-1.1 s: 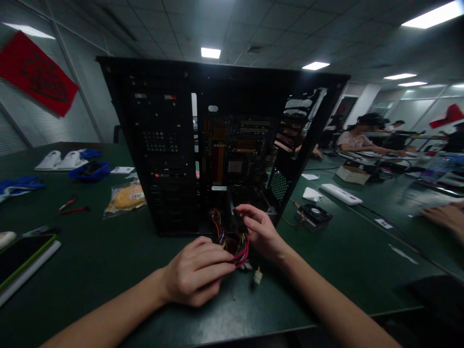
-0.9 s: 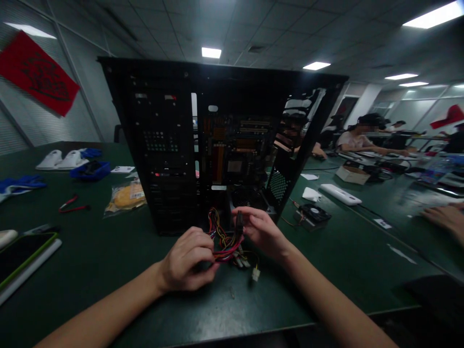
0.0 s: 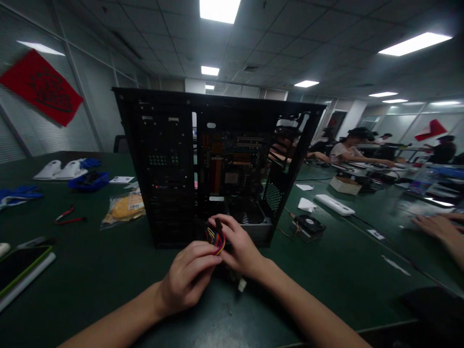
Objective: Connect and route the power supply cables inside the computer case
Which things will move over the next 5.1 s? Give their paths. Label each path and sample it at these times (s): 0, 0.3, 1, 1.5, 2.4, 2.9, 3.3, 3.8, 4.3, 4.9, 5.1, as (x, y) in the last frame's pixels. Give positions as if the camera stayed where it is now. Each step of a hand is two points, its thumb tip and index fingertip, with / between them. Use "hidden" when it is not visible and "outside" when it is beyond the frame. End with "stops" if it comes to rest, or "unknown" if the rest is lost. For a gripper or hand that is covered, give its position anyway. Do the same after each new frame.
multicolored power cable bundle with black connector: (217, 241) (211, 220) (199, 191) (199, 188) (198, 189) (197, 186) stops
red and yellow cable bundle with white connectors: (235, 277) (235, 277) (213, 267) (215, 266) (215, 275) (212, 277) (209, 283) stops
left hand: (208, 266)/(221, 261) (202, 257)/(214, 242) (204, 271)/(222, 266) (205, 271)/(223, 268) (210, 276)/(223, 273) (212, 278)/(223, 277) stops
right hand: (214, 248)/(206, 223) (207, 212)/(200, 201) (202, 184)/(203, 178) (200, 182)/(203, 179) (198, 179)/(202, 172) (197, 181)/(195, 180) (191, 181)/(191, 181) (200, 178)/(189, 175) (202, 171)/(197, 170) (204, 174)/(200, 175) (204, 174)/(200, 174)

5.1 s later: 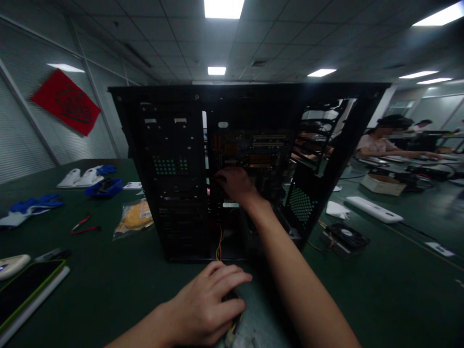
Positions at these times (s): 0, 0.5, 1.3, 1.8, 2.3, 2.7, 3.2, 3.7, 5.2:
multicolored power cable bundle with black connector: (210, 189) (210, 189) (211, 188) (210, 189) (210, 188) (211, 189) (210, 188) (210, 190) (215, 206)
right hand: (217, 178)/(213, 178) (217, 178)/(212, 179) (218, 181)/(214, 182) (217, 180)/(213, 181) (216, 180)/(210, 175) (217, 180)/(211, 178) (217, 180)/(212, 178) (217, 181)/(213, 179) (221, 219)/(219, 214)

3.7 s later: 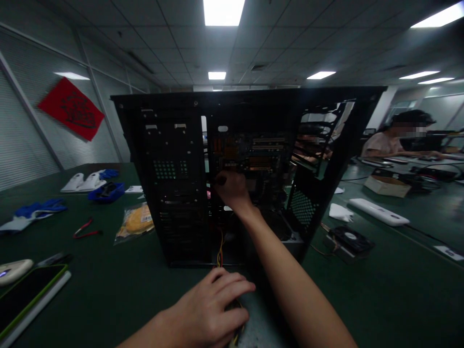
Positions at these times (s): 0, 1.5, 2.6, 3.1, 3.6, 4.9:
multicolored power cable bundle with black connector: (211, 193) (216, 210) hidden hidden (231, 239) (227, 242)
red and yellow cable bundle with white connectors: (237, 331) (237, 331) (233, 299) stops
right hand: (217, 184)/(213, 183) (221, 223)/(220, 217) (251, 214)/(230, 212) (255, 234)/(230, 232) (232, 216)/(224, 216) (232, 246)/(199, 222)

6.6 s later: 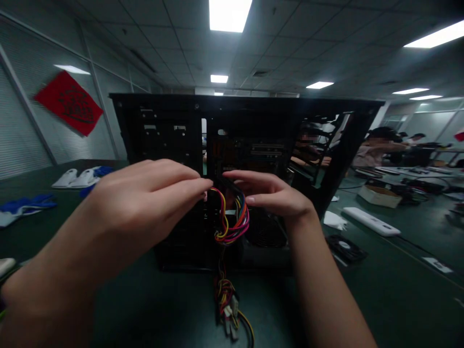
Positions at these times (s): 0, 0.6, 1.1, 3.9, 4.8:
multicolored power cable bundle with black connector: (233, 218) (200, 219) (211, 214) (215, 202) (206, 196)
left hand: (196, 198)/(209, 189) (183, 208)/(193, 200) (191, 197)/(194, 192) (206, 213)/(214, 213) (196, 199)/(205, 198)
right hand: (247, 206)/(223, 176) (203, 204)/(198, 196) (212, 201)/(212, 186) (210, 194)/(210, 194) (208, 194)/(212, 191)

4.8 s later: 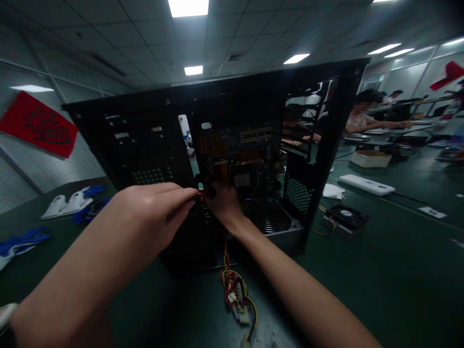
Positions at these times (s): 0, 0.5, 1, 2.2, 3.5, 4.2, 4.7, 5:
left hand: (190, 204)/(200, 201) (190, 204)/(201, 199) (191, 205)/(202, 200) (195, 203)/(205, 192) (199, 199)/(207, 193) (198, 199)/(205, 194) (199, 200)/(209, 194) (197, 199)/(207, 190)

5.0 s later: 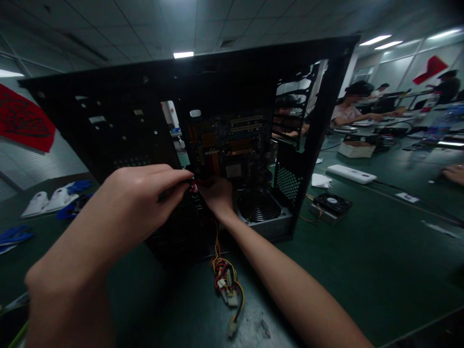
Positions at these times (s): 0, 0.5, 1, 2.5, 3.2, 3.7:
left hand: (184, 189)/(195, 180) (186, 188)/(192, 180) (186, 187)/(192, 178) (187, 175)/(187, 158) (195, 225)/(194, 215) (212, 262)/(208, 244)
right hand: (196, 185)/(199, 189) (196, 185)/(202, 187) (201, 192)/(203, 192) (193, 175)/(194, 163) (205, 177)/(199, 176) (203, 179)/(194, 178)

